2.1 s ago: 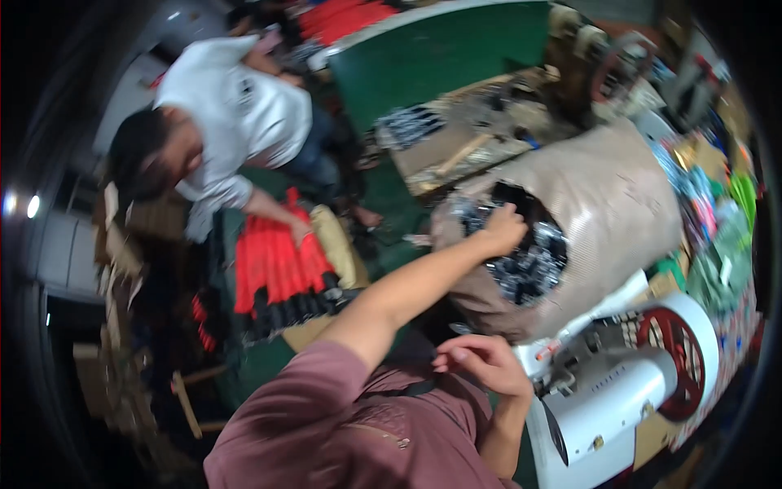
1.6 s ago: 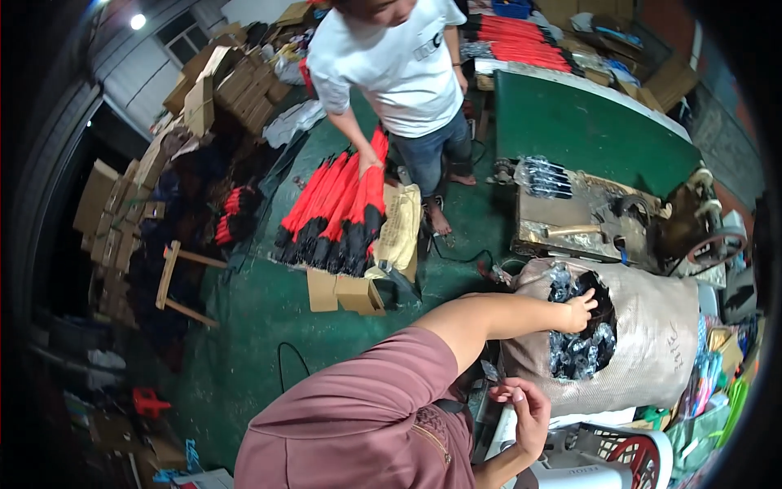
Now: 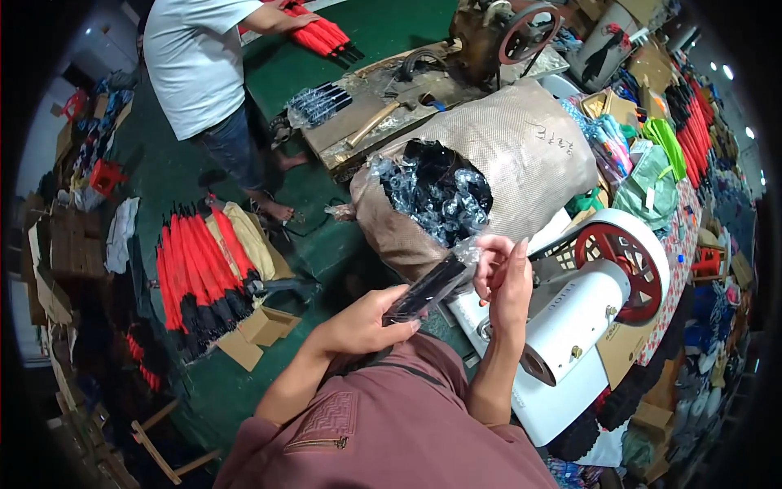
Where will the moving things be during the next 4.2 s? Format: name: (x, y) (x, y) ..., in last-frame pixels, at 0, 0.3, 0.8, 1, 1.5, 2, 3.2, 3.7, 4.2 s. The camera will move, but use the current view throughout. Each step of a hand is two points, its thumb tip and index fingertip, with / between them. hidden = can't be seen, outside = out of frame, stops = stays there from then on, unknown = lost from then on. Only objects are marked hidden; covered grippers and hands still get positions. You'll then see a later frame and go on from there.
black umbrella handle in clear plastic sleeve: (428, 289) (432, 292) (432, 283) (455, 284) (456, 244) (410, 235) (347, 126) (336, 103) (331, 102)
left hand: (420, 331)/(426, 316) (424, 330)/(426, 313) (428, 323)/(422, 310) (425, 311)/(434, 314) (419, 292)/(429, 278) (388, 289)/(376, 263) (295, 250)/(287, 236) (287, 240)/(285, 228) (292, 238)/(292, 227)
right hand: (505, 239)/(489, 257) (485, 236)/(464, 253) (467, 253)/(454, 216) (479, 243)/(480, 208) (426, 271)/(424, 243) (389, 252)/(387, 229) (330, 123)/(348, 128) (325, 99)/(338, 110) (334, 97)/(340, 112)

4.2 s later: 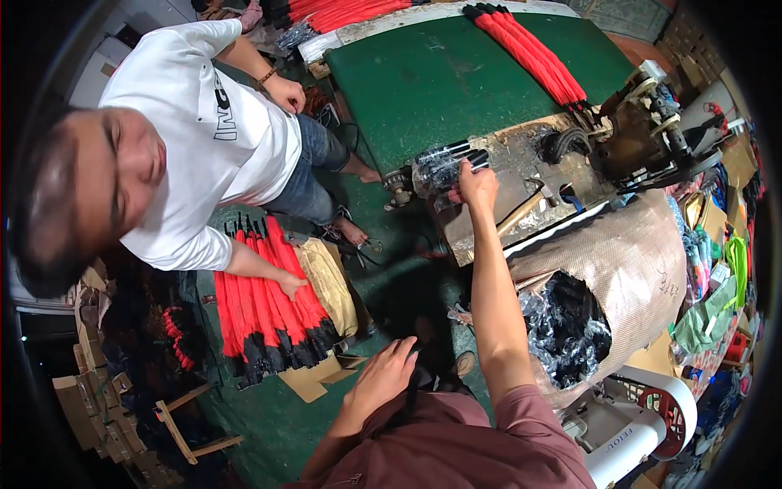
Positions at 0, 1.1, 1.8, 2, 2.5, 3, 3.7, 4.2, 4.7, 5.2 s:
black umbrella handle in clear plastic sleeve: hidden hidden hidden hidden (564, 329) (513, 386) (522, 423) (525, 413) (542, 439) (532, 429)
right hand: (464, 161)/(466, 180) (560, 325)/(564, 319) (539, 311)/(543, 307) (529, 314)/(542, 312) (543, 348)/(552, 339) (527, 396)/(530, 371) (560, 364)/(556, 371) (572, 378)/(561, 341) (557, 407)/(560, 372) (505, 437)/(509, 407)

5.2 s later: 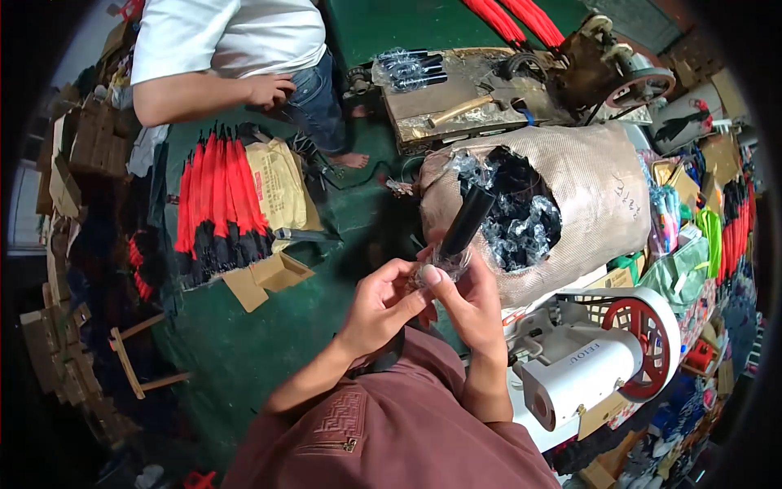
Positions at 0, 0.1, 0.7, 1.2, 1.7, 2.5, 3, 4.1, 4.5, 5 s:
black umbrella handle in clear plastic sleeve: (459, 233) (456, 234) (423, 208) (415, 138) (422, 101) stops
black umbrella handle in clear plastic sleeve: hidden hidden hidden hidden hidden hidden hidden hidden (504, 177) (496, 205)
left hand: (427, 295)/(432, 278) (426, 292)/(426, 271) (398, 266)/(390, 235) (372, 226)/(359, 198) (348, 213)/(347, 199) (361, 215)/(362, 201) (396, 247)/(397, 229) (391, 278)/(391, 258) (400, 284)/(401, 266) (439, 242)/(444, 213)
right hand: (431, 270)/(436, 235) (434, 262)/(437, 228) (406, 232)/(397, 219) (403, 139)/(406, 149) (415, 98)/(430, 109) (413, 103)/(434, 110) (445, 169)/(445, 166) (494, 170)/(499, 182) (498, 170)/(510, 175) (501, 216)/(515, 211)

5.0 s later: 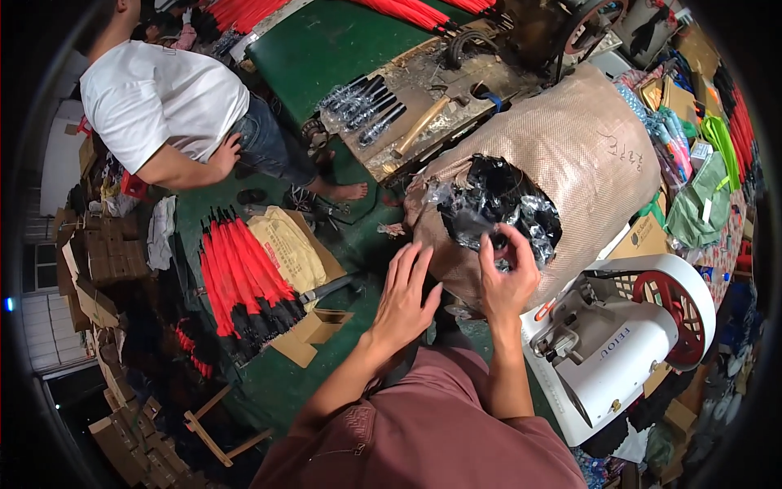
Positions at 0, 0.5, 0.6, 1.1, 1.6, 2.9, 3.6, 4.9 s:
black umbrella handle in clear plastic sleeve: (382, 125) (382, 125) (382, 125) (382, 125) (382, 125) (382, 125) hidden (399, 131)
black umbrella handle in clear plastic sleeve: (481, 230) (476, 286) (485, 287) (477, 294) (468, 305) (390, 131) (377, 113) hidden
left hand: (437, 284)/(432, 255) (477, 308)/(482, 288) (486, 309)/(488, 293) (476, 328)/(479, 317) (444, 340)/(463, 336) (348, 261)/(345, 248) (344, 242)/(343, 229) (371, 125)/(359, 97)
right hand: (489, 239)/(503, 228) (497, 275)/(500, 268) (506, 272)/(506, 266) (534, 263)/(538, 241) (476, 265)/(475, 229) (374, 136)/(393, 136) (368, 110)/(391, 123) (386, 145)/(403, 139)

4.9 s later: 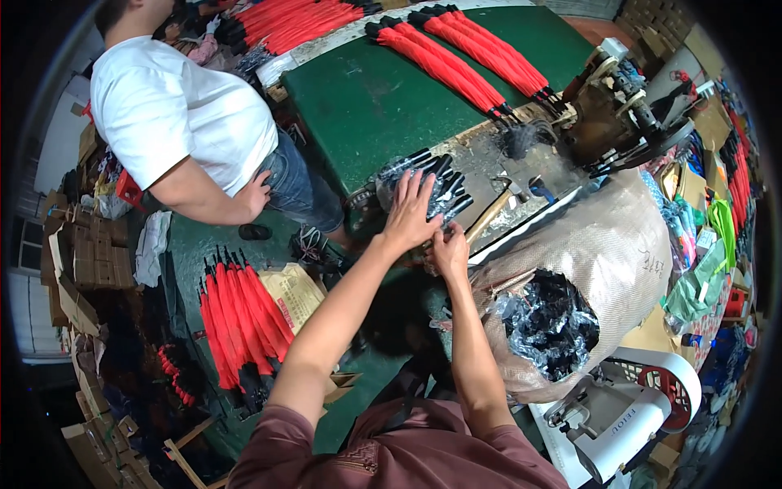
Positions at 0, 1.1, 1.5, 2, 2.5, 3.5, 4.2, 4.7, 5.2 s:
black umbrella handle in clear plastic sleeve: hidden hidden hidden hidden hidden hidden (539, 311) (547, 396) (516, 427)
left hand: (436, 212)/(429, 178) (435, 207)/(431, 173) (425, 198)/(422, 166) (430, 205)/(423, 173) (438, 253)/(430, 236) (513, 365)/(516, 353) (546, 318)/(540, 306) (532, 398)/(533, 379) (508, 441)/(512, 425)
right hand: (438, 228)/(453, 221) (440, 226)/(451, 224) (434, 223)/(450, 222) (434, 219)/(451, 222) (455, 230)/(459, 225) (547, 369)/(540, 362) (545, 411)/(544, 406) (585, 401)/(571, 384) (549, 415)/(538, 410)

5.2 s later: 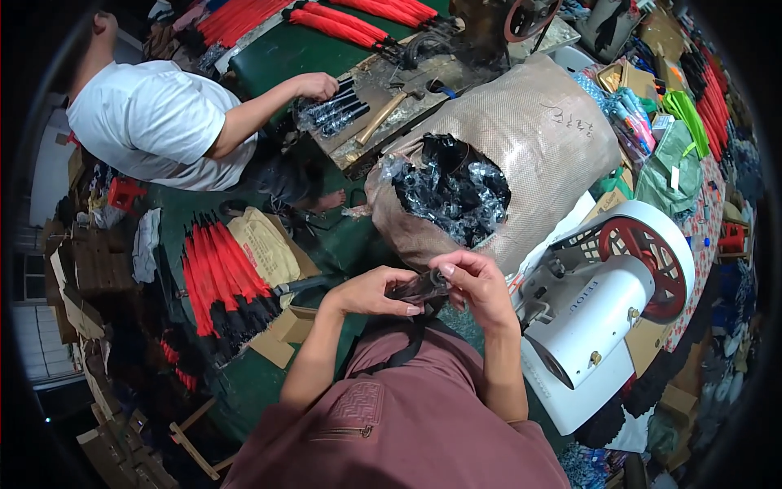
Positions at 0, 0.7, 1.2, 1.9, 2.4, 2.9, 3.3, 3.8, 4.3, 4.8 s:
black umbrella handle in clear plastic sleeve: (418, 289) (422, 260) (411, 200) (339, 177) (351, 118) (354, 116) hidden hidden hidden hidden
left hand: (416, 312)/(424, 296) (415, 271)/(426, 270) (378, 248)/(395, 236) (315, 214)/(312, 206) (309, 224)/(306, 216) (319, 226)/(322, 220) (341, 226)/(344, 218) (456, 173)/(458, 170) (470, 155)/(462, 160) (447, 172)/(448, 173)
right hand: (448, 264)/(435, 262) (434, 225)/(447, 188) (386, 219)/(390, 192) (328, 199)/(334, 203) (336, 119)/(354, 125) (342, 117)/(355, 131) (349, 177)/(348, 186) (439, 247)/(432, 254) (459, 277)/(450, 282) (459, 276)/(453, 280)

